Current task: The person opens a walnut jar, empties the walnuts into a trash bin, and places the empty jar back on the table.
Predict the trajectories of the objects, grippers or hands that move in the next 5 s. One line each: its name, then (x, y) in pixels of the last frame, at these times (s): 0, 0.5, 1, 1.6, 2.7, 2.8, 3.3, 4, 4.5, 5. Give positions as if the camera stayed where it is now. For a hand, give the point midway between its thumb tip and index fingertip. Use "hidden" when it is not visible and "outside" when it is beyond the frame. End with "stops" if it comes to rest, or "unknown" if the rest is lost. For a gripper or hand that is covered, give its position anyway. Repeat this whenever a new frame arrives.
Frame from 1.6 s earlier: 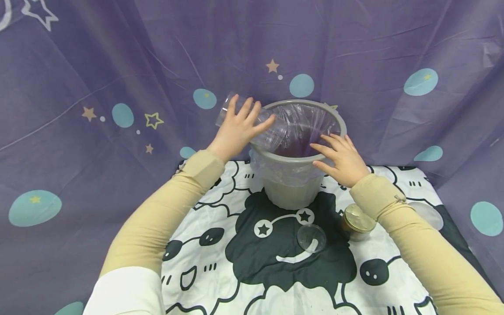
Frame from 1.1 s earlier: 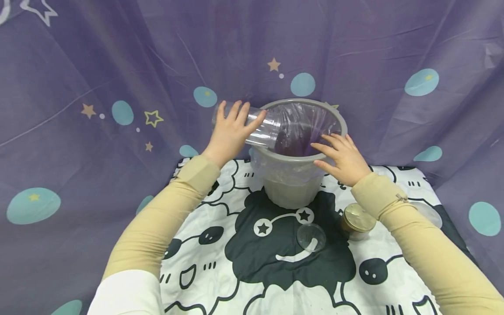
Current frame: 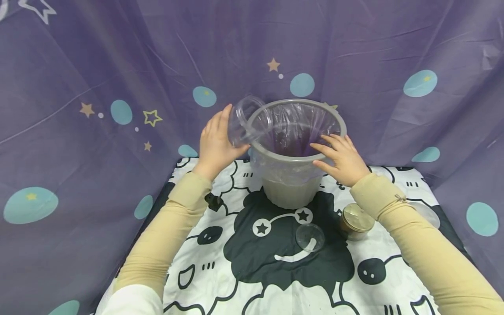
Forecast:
clear plastic jar: (243, 123) (237, 134) (230, 149) (228, 169) (224, 178) (225, 178) (222, 179) (215, 184) (210, 189) (206, 191)
left hand: (234, 126) (227, 137) (220, 153) (219, 173) (216, 184) (216, 183) (215, 184) (209, 188) (203, 192) (201, 194)

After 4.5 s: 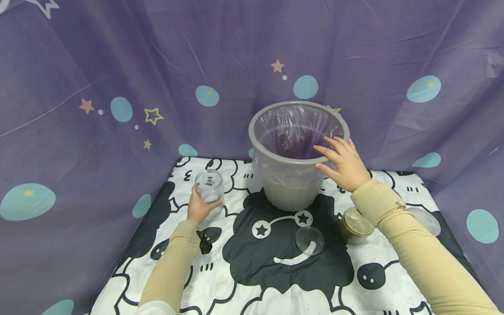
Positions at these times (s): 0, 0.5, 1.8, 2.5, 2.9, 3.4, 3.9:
left hand: (203, 192) (201, 194) (192, 197) (191, 191) (198, 190) (215, 197) (228, 203)

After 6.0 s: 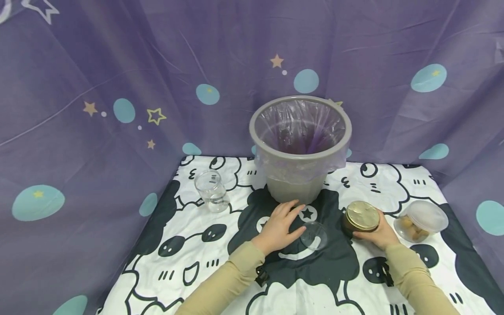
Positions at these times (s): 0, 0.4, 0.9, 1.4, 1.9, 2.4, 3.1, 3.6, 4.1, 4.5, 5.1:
small walnut jar: (358, 225) (355, 225) (348, 226) (339, 230) (333, 232) (330, 230) (325, 232) (325, 230) (321, 232) (320, 230) (317, 226)
gold metal lid: (363, 214) (358, 214) (348, 214) (334, 219) (324, 224) (321, 224) (316, 225) (316, 223) (313, 222) (313, 222) (309, 217)
left hand: (299, 216) (307, 217) (315, 217) (322, 219) (326, 226) (325, 229) (322, 224) (321, 221) (317, 217) (316, 215) (313, 206)
right hand: (358, 222) (354, 221) (345, 220) (331, 224) (321, 228) (318, 225) (311, 226) (308, 226) (306, 225) (307, 226) (304, 219)

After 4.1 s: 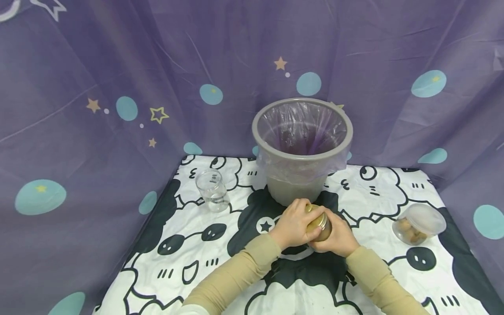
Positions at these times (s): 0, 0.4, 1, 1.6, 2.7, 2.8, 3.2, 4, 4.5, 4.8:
gold metal lid: (315, 221) (315, 221) (312, 215) (309, 224) (309, 226) (310, 225) (311, 223) (305, 225) stops
left hand: (318, 218) (317, 216) (313, 207) (309, 232) (309, 231) (311, 229) (311, 218) (302, 234) (303, 233) (304, 231)

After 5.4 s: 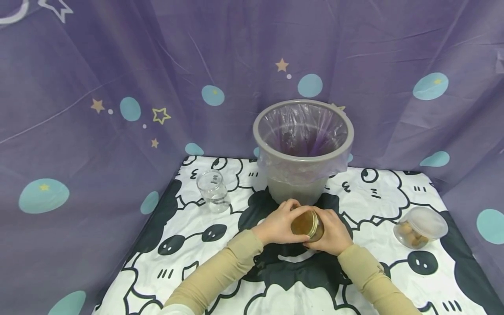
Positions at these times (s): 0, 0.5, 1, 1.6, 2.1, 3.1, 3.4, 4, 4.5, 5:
left hand: (305, 224) (304, 216) (303, 230) (303, 229) (306, 221) (301, 237) (301, 233) (301, 234) (301, 225) (300, 231)

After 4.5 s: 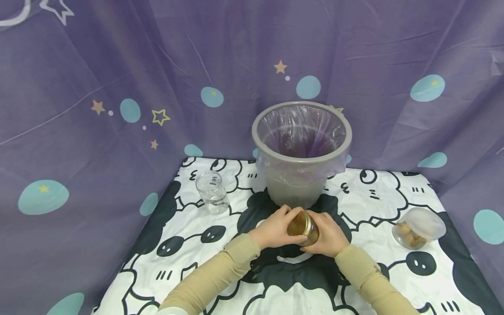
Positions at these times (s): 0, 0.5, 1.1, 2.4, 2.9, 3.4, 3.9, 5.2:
small walnut jar: (311, 234) (311, 234) (311, 235) (308, 231) (310, 231) (309, 230) (308, 226) (318, 226)
gold metal lid: (298, 226) (298, 226) (299, 228) (296, 223) (296, 226) (293, 225) (279, 220) (256, 228)
left hand: (299, 225) (299, 232) (298, 234) (294, 214) (298, 225) (295, 229) (279, 221) (256, 228)
right hand: (297, 230) (297, 230) (297, 230) (294, 229) (296, 227) (296, 229) (300, 227) (312, 226)

